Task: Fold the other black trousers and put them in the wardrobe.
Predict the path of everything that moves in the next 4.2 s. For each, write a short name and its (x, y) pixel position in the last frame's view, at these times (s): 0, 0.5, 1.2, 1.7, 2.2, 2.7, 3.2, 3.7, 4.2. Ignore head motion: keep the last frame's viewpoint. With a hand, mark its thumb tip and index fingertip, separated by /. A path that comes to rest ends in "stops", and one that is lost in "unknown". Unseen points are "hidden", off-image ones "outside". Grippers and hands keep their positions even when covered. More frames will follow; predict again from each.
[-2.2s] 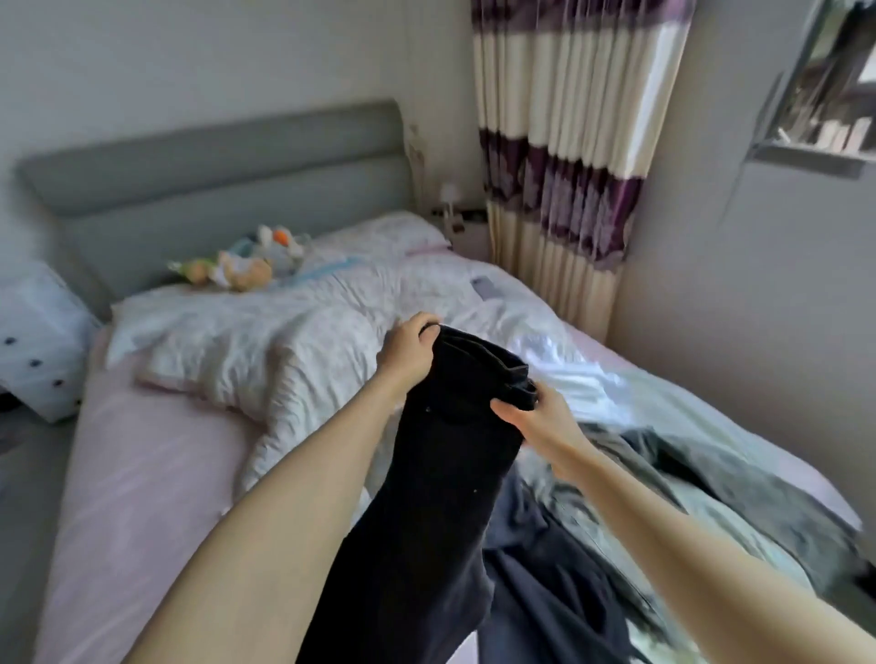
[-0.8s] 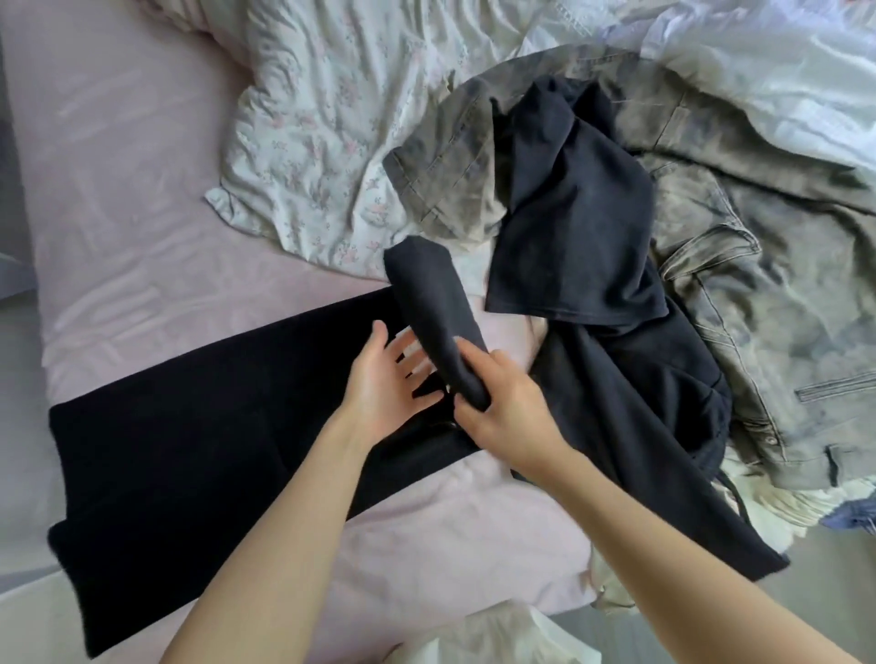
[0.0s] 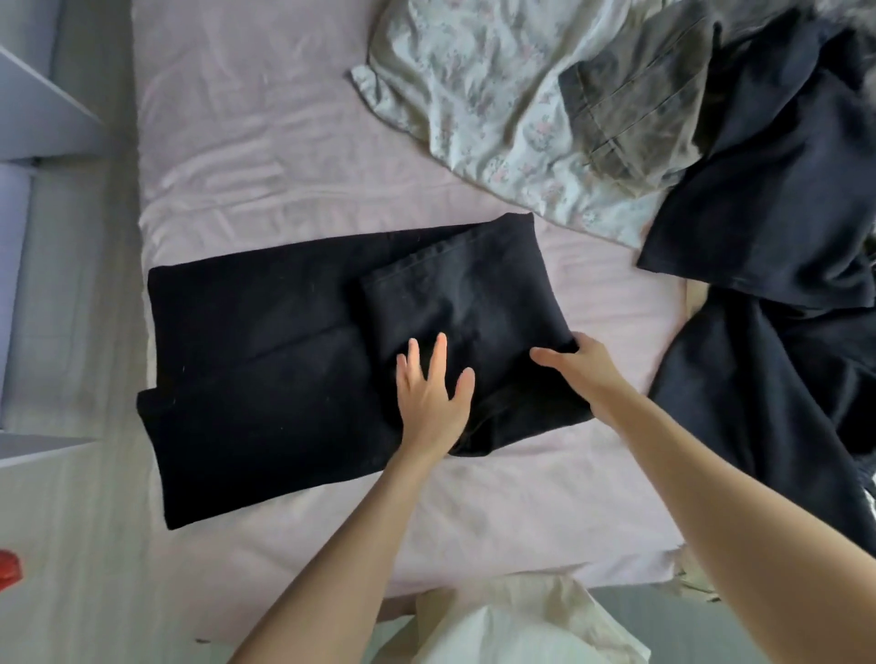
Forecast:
black trousers: (363, 363) (387, 316) (378, 345) (329, 363) (249, 397) (255, 412) (305, 432) (300, 461) (352, 464)
left hand: (467, 368)/(442, 331) (423, 268)/(471, 271) (374, 375)/(339, 349) (246, 340)/(294, 335) (228, 397)/(186, 384) (233, 423)/(162, 399) (285, 488)/(280, 480) (262, 557)/(220, 512) (344, 559)/(316, 536)
right hand: (528, 348)/(542, 336) (526, 317)/(538, 299) (447, 334)/(472, 325) (344, 392)/(349, 347) (294, 383)/(334, 356) (279, 407)/(288, 373) (358, 382)/(342, 351) (391, 377)/(359, 364) (478, 390)/(463, 355)

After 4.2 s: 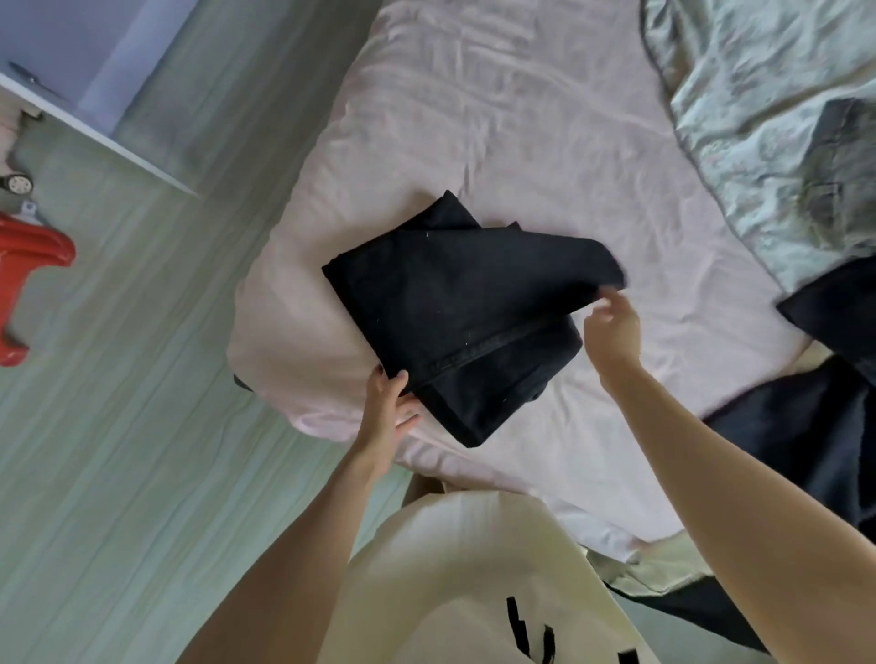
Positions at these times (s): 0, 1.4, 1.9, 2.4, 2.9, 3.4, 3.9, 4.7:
black trousers: (458, 315) (525, 205) (519, 241) (546, 246) (753, 262) (532, 270) (654, 273) (640, 301)
left hand: (415, 379)/(394, 354) (463, 180)/(467, 175) (473, 280)/(517, 231) (538, 286)/(539, 259) outside (479, 221)/(462, 227) (634, 158)/(635, 189) (633, 287)/(614, 268)
right hand: (599, 319)/(597, 287) (571, 262)/(568, 235) (567, 315)/(536, 290) (600, 320)/(593, 279) outside (619, 306)/(616, 280) (696, 243)/(717, 224) (695, 299)/(728, 295)

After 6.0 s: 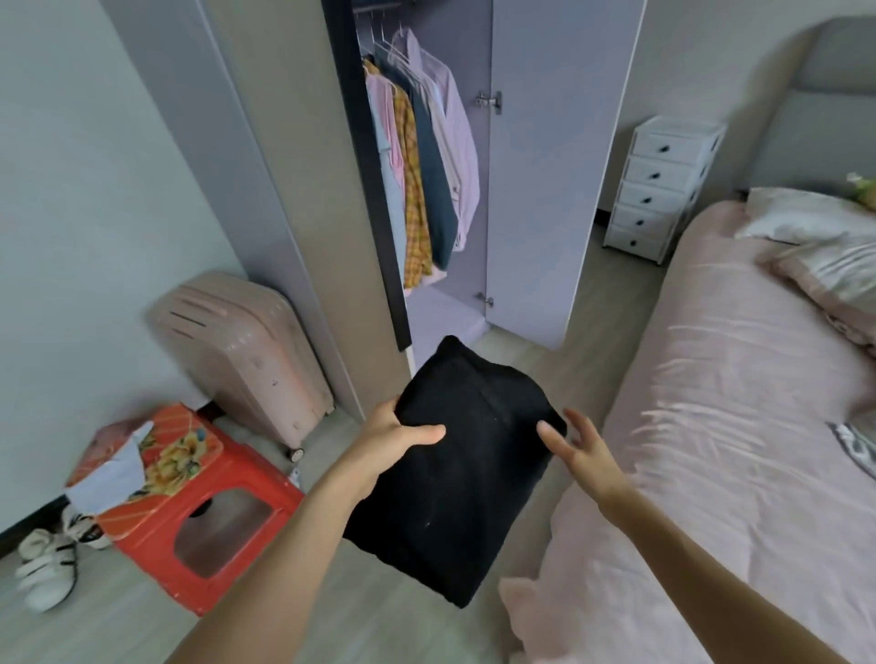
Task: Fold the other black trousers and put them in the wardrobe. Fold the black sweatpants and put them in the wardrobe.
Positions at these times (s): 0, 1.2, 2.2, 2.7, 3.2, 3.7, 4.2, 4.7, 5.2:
black trousers: (465, 465) (515, 1) outside outside outside outside hidden hidden hidden
left hand: (447, 431)/(441, 403) outside outside outside outside outside (480, 284)/(464, 295) (691, 547)/(694, 584) outside
right hand: (536, 422)/(557, 400) outside outside outside outside outside (447, 250)/(444, 261) (580, 506)/(588, 535) outside

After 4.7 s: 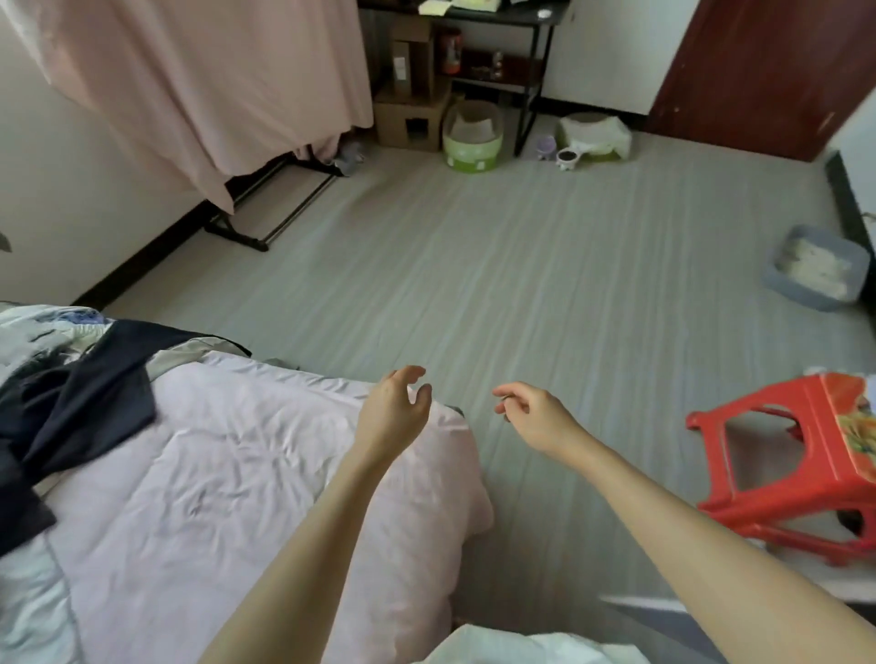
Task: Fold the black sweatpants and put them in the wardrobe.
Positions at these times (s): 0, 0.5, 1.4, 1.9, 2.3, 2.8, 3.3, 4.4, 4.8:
black sweatpants: (68, 404) (68, 404) (68, 404) (68, 404) (27, 423) (8, 391) (80, 416) (18, 352) outside
left hand: (424, 384)/(420, 370) (432, 232)/(421, 228) (154, 261)/(144, 265) (12, 373)/(2, 389) (49, 411)/(39, 435) (23, 392)/(9, 422) (105, 445)/(106, 469) outside outside
right hand: (507, 400)/(491, 393) (493, 229)/(480, 235) (190, 203)/(180, 215) (30, 313)/(26, 327) (56, 386)/(60, 380) (70, 362)/(66, 369) (130, 360)/(128, 370) outside outside

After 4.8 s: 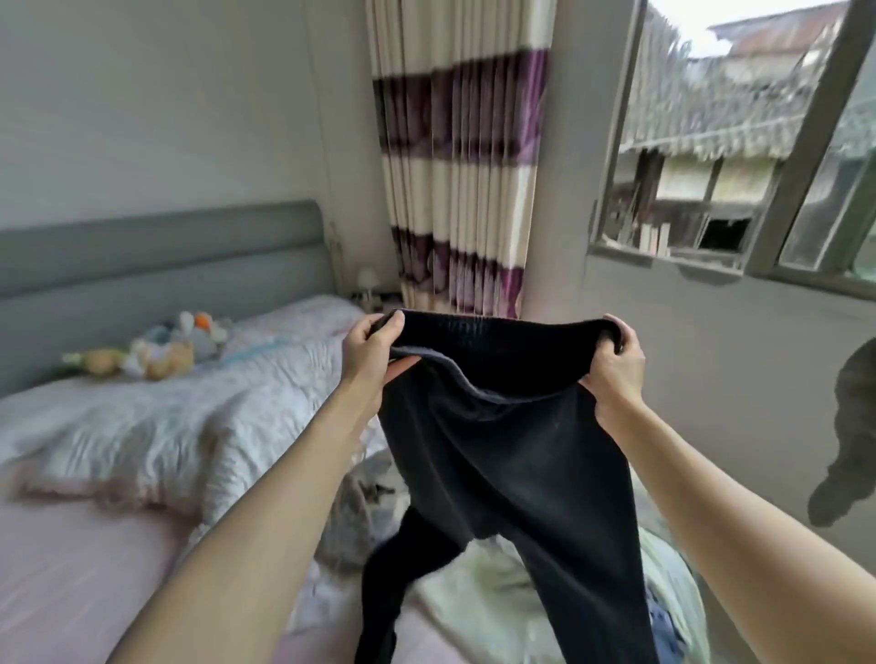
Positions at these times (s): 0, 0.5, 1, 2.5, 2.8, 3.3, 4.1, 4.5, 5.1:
black sweatpants: (506, 465) (433, 314) (273, 349) (374, 617) (392, 638) (343, 548) (257, 273) outside (248, 385)
left hand: (399, 313)/(399, 321) (351, 165)/(311, 75) (68, 126)/(52, 167) (325, 561)/(335, 547) (376, 557)/(366, 542) (361, 399)/(346, 384) outside outside (200, 204)/(212, 217)
right hand: (603, 334)/(600, 311) (571, 144)/(570, 67) (364, 161)/(350, 143) (387, 450)/(388, 438) (376, 510)/(374, 505) (396, 454)/(385, 403) outside outside (293, 174)/(304, 192)

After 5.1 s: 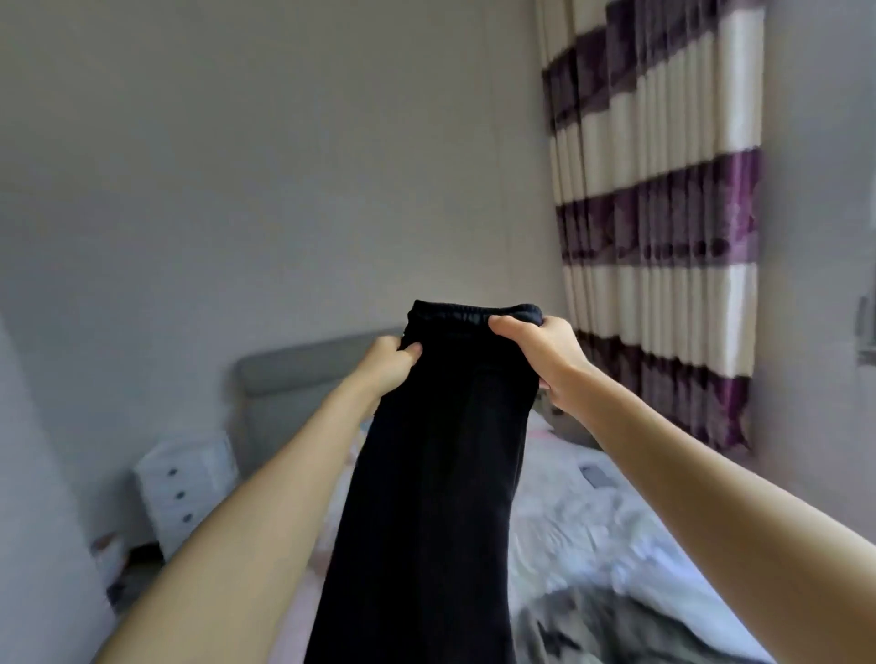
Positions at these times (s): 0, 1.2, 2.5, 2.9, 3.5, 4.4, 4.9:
black sweatpants: (438, 500) outside outside outside outside outside outside
left hand: (415, 343)/(422, 350) outside outside outside outside outside outside
right hand: (488, 320)/(496, 332) outside outside outside outside outside outside

